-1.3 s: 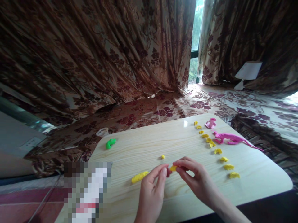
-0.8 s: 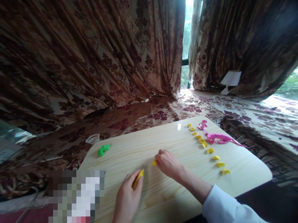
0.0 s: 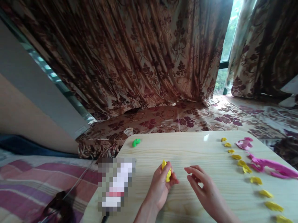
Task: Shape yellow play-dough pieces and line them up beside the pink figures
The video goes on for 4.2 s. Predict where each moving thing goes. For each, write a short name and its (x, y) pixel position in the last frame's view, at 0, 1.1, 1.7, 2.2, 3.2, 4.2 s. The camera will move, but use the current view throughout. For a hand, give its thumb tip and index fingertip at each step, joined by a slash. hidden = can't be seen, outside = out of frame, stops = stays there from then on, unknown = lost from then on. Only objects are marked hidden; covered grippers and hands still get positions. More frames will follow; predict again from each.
large yellow play-dough lump: (166, 171) hidden (152, 180) stops
green play-dough lump: (136, 143) (158, 151) (199, 178) (188, 175) (190, 183) (179, 184)
right hand: (189, 176)/(183, 169) (156, 149)/(156, 148) (202, 185)/(197, 170) (190, 181)/(188, 172) (190, 189)/(186, 177) (213, 194)/(207, 180)

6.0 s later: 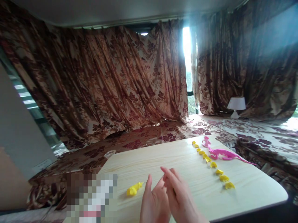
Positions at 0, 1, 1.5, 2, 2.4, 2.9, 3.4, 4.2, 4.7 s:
green play-dough lump: hidden hidden hidden hidden (161, 205) (163, 205) (165, 205) (167, 208) (164, 193)
right hand: (165, 186)/(158, 171) (143, 209)/(135, 191) (149, 215)/(144, 187) (150, 204)/(145, 182) (164, 209)/(158, 189) (168, 218)/(161, 194) (169, 215)/(164, 201) (167, 217)/(159, 202) (160, 192)/(154, 179)

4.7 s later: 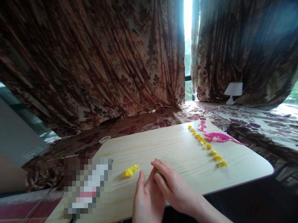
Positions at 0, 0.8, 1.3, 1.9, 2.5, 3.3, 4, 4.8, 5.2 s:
green play-dough lump: (159, 173) (180, 175) (180, 175) hidden hidden hidden hidden hidden hidden
left hand: (150, 171)/(164, 162) (156, 205)/(154, 184) (157, 205)/(154, 183) (159, 208)/(154, 184) (159, 210)/(155, 185) stops
right hand: (156, 173)/(149, 161) (181, 180)/(173, 164) (181, 177)/(175, 164) (172, 186)/(168, 172) (161, 188)/(159, 174) (165, 155)/(165, 147) (173, 163)/(171, 153) (170, 183)/(165, 168) (167, 158)/(167, 150)

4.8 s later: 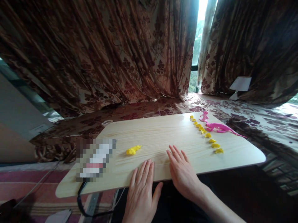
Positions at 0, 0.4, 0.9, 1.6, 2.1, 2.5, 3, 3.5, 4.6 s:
right hand: (169, 163)/(166, 151) (168, 143)/(167, 136) (160, 141)/(160, 136) (165, 139)/(166, 135) (156, 141)/(160, 135) (162, 166)/(158, 155) (173, 162)/(168, 151) (175, 156)/(171, 146) (174, 149)/(171, 141)

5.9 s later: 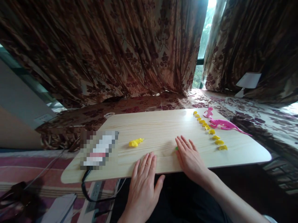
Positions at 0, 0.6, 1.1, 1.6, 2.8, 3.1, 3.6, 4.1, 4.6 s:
right hand: (178, 149)/(176, 138) (179, 146)/(176, 138) (170, 135)/(169, 129) (161, 135)/(162, 128) (158, 135)/(160, 128) (180, 149)/(177, 138) (170, 132)/(171, 127) (156, 133)/(158, 125) (157, 151)/(155, 142)

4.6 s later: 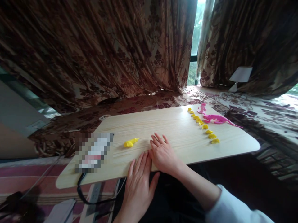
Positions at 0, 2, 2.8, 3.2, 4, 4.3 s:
large yellow play-dough lump: (131, 143) (131, 143) (132, 142) (148, 147) (136, 153) (132, 144)
small yellow play-dough strip: hidden hidden hidden hidden (165, 142) (160, 146)
left hand: (157, 173)/(154, 154) (150, 151)/(161, 140) (132, 145)/(131, 138) (147, 150)/(150, 146) (140, 149)/(138, 149) (139, 141)/(137, 142)
right hand: (151, 149)/(150, 141) (138, 177)/(132, 154) (181, 135)/(179, 127) (168, 147)/(160, 135) (164, 141)/(164, 141) (162, 141)/(159, 144)

